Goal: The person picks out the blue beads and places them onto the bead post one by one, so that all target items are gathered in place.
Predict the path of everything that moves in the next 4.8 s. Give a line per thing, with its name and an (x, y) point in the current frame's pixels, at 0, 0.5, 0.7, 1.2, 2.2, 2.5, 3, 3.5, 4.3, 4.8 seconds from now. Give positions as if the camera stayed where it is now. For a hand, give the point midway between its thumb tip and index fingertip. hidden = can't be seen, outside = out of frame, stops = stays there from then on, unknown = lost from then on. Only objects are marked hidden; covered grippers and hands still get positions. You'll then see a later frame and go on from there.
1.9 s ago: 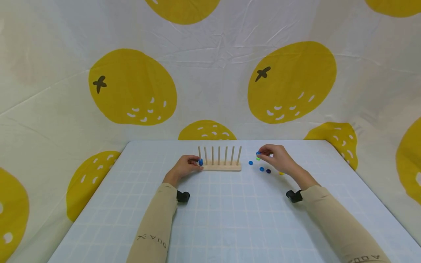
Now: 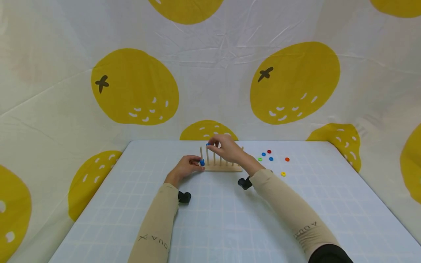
blue ring bead: (209, 145) (202, 145) (201, 145) (200, 148) (202, 159) stops
right hand: (206, 147) (200, 147) (200, 148) (199, 151) (199, 149) (202, 147) (220, 148) (235, 149) (265, 152) (274, 158)

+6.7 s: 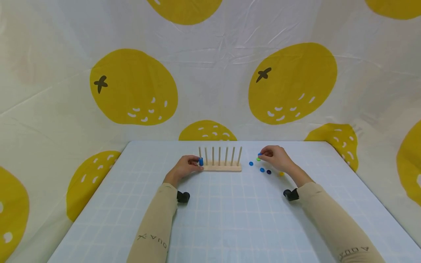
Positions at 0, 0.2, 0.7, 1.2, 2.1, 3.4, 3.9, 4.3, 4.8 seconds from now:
blue ring bead: (260, 154) (255, 153) (245, 152) (234, 149) (211, 145) (199, 147) (199, 149) (201, 157) (201, 157)
right hand: (260, 157) (254, 156) (244, 155) (233, 153) (209, 148) (198, 150) (198, 151) (199, 147) (206, 147)

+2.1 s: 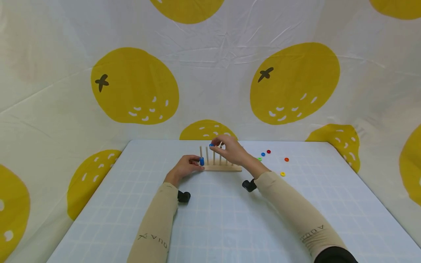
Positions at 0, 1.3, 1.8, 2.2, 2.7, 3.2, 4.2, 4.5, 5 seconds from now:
blue ring bead: (212, 145) (200, 147) (200, 149) (202, 157) stops
right hand: (210, 148) (199, 150) (199, 150) (200, 147) (208, 147) (233, 146) (266, 153) (265, 155) (264, 158)

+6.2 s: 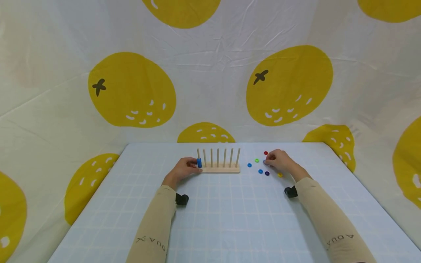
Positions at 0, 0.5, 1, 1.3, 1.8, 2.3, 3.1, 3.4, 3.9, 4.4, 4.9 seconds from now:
blue ring bead: (264, 161) (264, 162) (264, 162) (262, 157) (255, 153) (244, 150) (224, 147) (215, 147) (205, 147) (199, 147) (198, 150)
right hand: (266, 163) (265, 163) (265, 165) (262, 160) (254, 156) (243, 153) (222, 150) (213, 150) (203, 150) (197, 150) (196, 152)

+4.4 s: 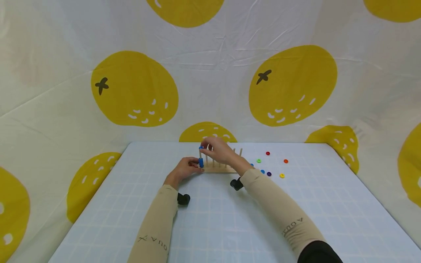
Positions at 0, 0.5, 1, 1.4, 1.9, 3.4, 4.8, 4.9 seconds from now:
blue ring bead: (201, 147) (200, 150) (200, 150) (201, 157) stops
right hand: (199, 150) (198, 152) (198, 152) (201, 151) (214, 150) (265, 166) (262, 172) (262, 172)

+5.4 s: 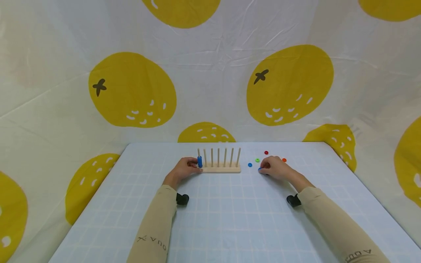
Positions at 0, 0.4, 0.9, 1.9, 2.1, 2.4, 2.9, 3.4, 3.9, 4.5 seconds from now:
blue ring bead: (261, 169) (263, 163) (260, 158) (236, 154) (232, 153) (225, 150) (213, 147) (206, 144) (201, 144) (198, 146)
right hand: (260, 172) (263, 166) (260, 161) (235, 157) (231, 156) (223, 154) (212, 150) (204, 147) (199, 147) (197, 149)

